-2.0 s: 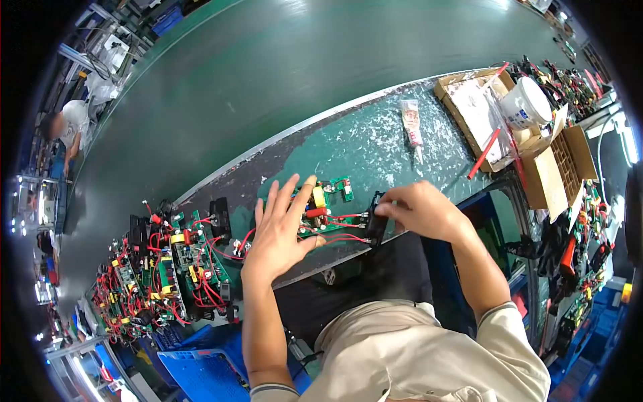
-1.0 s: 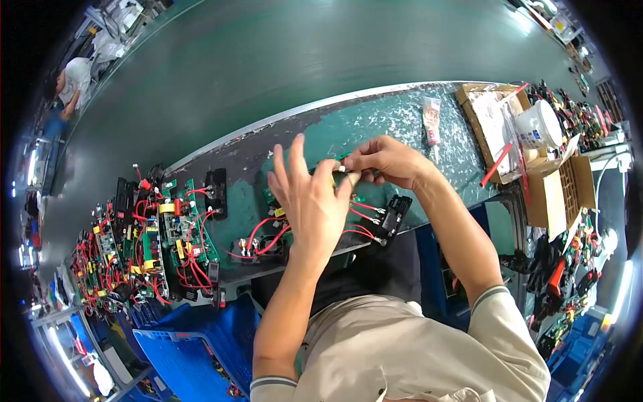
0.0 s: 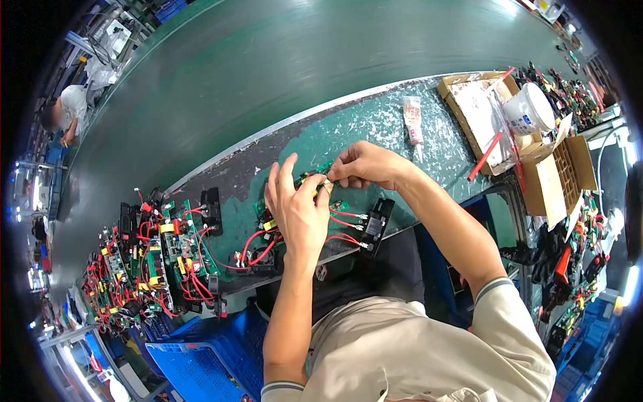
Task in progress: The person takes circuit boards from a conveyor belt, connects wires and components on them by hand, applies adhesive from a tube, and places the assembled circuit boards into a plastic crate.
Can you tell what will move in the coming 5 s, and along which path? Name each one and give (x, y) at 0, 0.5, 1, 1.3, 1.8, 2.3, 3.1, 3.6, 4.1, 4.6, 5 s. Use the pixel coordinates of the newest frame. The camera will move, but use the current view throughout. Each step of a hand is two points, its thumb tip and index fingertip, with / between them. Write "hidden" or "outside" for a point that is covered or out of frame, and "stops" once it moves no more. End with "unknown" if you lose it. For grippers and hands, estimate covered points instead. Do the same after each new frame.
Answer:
left hand: (325, 189)/(319, 180) (323, 193)/(317, 182) (317, 188)/(311, 178) (319, 186)/(318, 169) (323, 191)/(315, 167) (313, 179)/(306, 162) (305, 178)/(299, 137) (265, 210)/(260, 184) (315, 200)/(302, 182) (329, 187)/(324, 177) (325, 192)/(317, 181)
right hand: (330, 176)/(335, 181) (338, 171)/(343, 166) (333, 176)/(342, 178) (331, 180)/(339, 183) (336, 172)/(345, 173) (331, 168)/(347, 166) (302, 160)/(311, 169) (348, 181)/(347, 172) (331, 163)/(337, 171) (329, 177)/(337, 180) (332, 174)/(339, 178)

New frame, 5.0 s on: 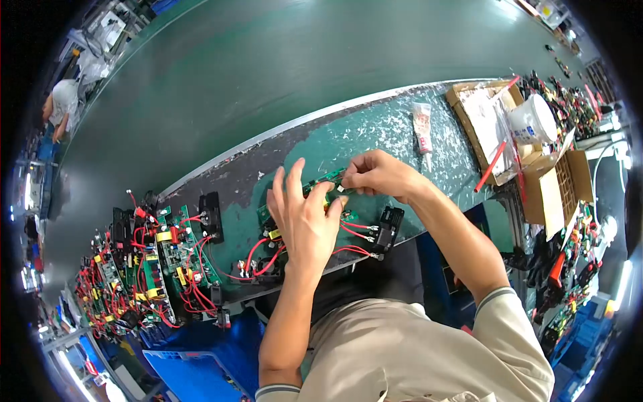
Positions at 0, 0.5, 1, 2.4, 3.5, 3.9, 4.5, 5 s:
green circuit board with red wires and black end panels: (303, 211) (301, 212) (303, 215) (304, 216) (304, 217) (282, 231) (291, 236) (292, 231)
left hand: (334, 202)/(327, 190) (334, 197)/(329, 188) (336, 204)/(329, 191) (334, 202)/(328, 195) (339, 199)/(331, 192) (214, 271)/(185, 258) (240, 260)/(214, 241) (256, 264)/(226, 235)
right hand: (342, 183)/(349, 187) (341, 184)/(347, 191) (349, 177)/(359, 172) (351, 181)/(361, 183) (347, 182)/(359, 187) (299, 184)/(287, 169) (252, 248)/(253, 245) (249, 248)/(250, 245)

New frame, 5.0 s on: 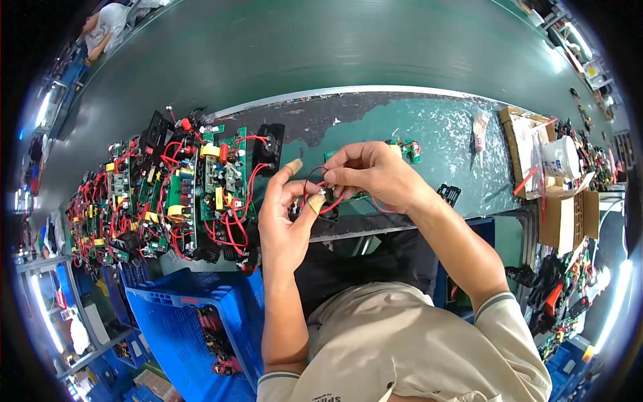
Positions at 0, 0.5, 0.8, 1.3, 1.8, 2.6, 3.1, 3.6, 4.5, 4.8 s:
left hand: (323, 199)/(297, 162) (310, 180)/(292, 148) (312, 168)/(310, 151) (321, 170)/(316, 163) (322, 171)/(315, 164) (317, 170)/(317, 162) (320, 171)/(317, 163) (327, 170)/(318, 162) (322, 168)/(320, 163) (321, 162)/(323, 161)
right hand: (329, 176)/(325, 176) (332, 166)/(331, 159) (334, 162)/(335, 154) (333, 167)/(330, 160) (331, 167)/(330, 160) (334, 168)/(331, 162) (333, 168)/(331, 163) stops

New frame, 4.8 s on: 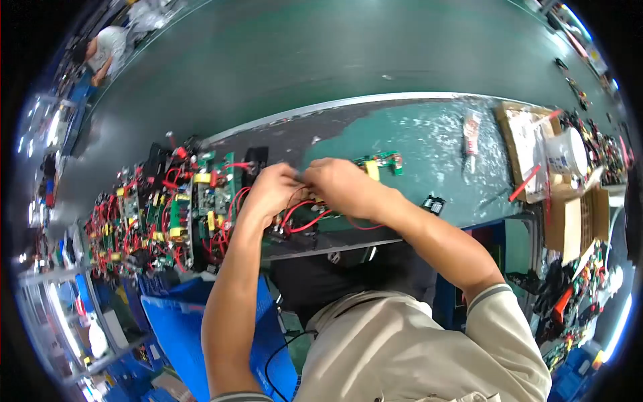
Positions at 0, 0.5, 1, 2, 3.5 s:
white and pink adhesive tube: (470, 138) (471, 139) (354, 148) (315, 191) (487, 136)
left hand: (303, 180)/(305, 179) (293, 175)/(289, 163) (295, 189)/(298, 178) (292, 196)/(290, 187) (359, 221)/(366, 166)
right hand: (312, 190)/(309, 186) (458, 129)/(472, 132) (368, 133)/(360, 130) (315, 199)/(293, 171) (480, 126)/(481, 120)

